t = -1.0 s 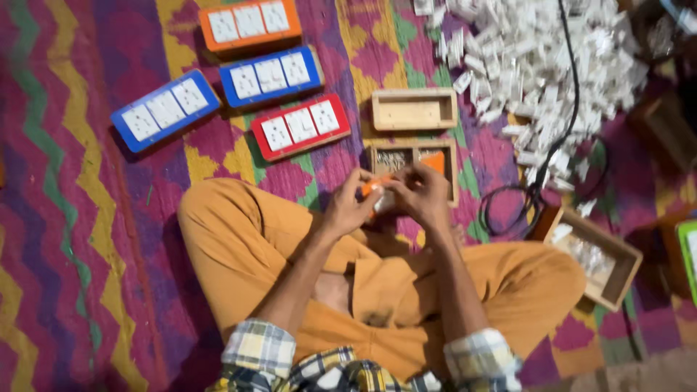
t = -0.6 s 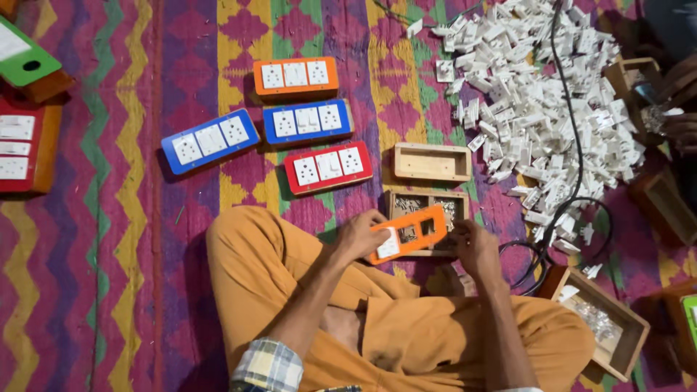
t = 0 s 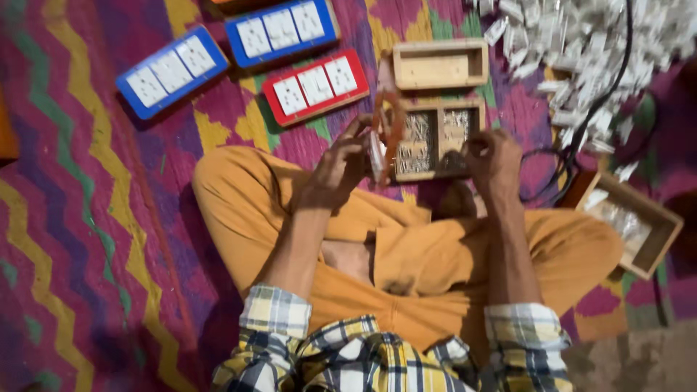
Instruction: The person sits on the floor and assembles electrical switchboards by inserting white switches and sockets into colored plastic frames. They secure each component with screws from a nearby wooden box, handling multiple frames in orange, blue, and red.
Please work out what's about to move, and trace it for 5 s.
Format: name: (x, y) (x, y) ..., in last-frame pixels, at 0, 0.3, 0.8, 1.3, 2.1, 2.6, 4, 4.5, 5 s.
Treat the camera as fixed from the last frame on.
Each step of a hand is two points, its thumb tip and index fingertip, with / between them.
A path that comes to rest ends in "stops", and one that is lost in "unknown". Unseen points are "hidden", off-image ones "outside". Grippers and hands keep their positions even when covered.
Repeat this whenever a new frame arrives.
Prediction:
orange switchboard frame with white socket: (387, 136) (338, 175) (341, 176) (341, 180) (345, 169) (335, 143) (387, 119) (400, 117) (406, 116)
left hand: (361, 138)/(376, 127) (357, 149)/(379, 157) (351, 142)/(385, 159) (358, 151)/(382, 157) (347, 145)/(375, 153) (347, 128)/(378, 130) (375, 137)/(382, 123) (380, 136)/(389, 122) (384, 140)/(390, 126)
right hand: (466, 147)/(471, 140) (458, 144)/(464, 137) (398, 170)/(417, 156) (396, 181)/(394, 166) (402, 170)/(400, 168) (441, 132)/(443, 135) (412, 170)/(409, 160) (425, 137)/(433, 132) (395, 138)/(394, 127)

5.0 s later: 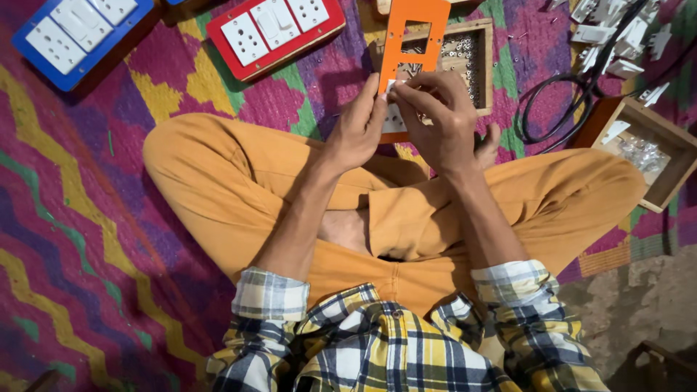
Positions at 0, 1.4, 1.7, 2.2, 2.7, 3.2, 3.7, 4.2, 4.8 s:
orange switchboard frame with white socket: (411, 65) (399, 85) (396, 79) (399, 82) (385, 87) (372, 54) (363, 81) (357, 90) (348, 94)
white switch: (395, 90) hidden (393, 94) (393, 93) (389, 92) (365, 66) (362, 103) (358, 111) (351, 114)
left hand: (384, 97)/(391, 79) (379, 99)/(384, 87) (380, 100)/(386, 87) (382, 96)/(387, 85) (379, 86)/(374, 75) (340, 48)/(344, 25) (358, 76)/(389, 76) (365, 85)/(389, 79) (364, 92)/(386, 85)
right hand: (400, 97)/(400, 84) (393, 126)/(387, 98) (393, 122)/(384, 103) (391, 117)/(390, 100) (439, 91)/(435, 80) (452, 63)/(453, 56) (393, 105)/(386, 97) (381, 115)/(378, 102) (369, 123)/(375, 102)

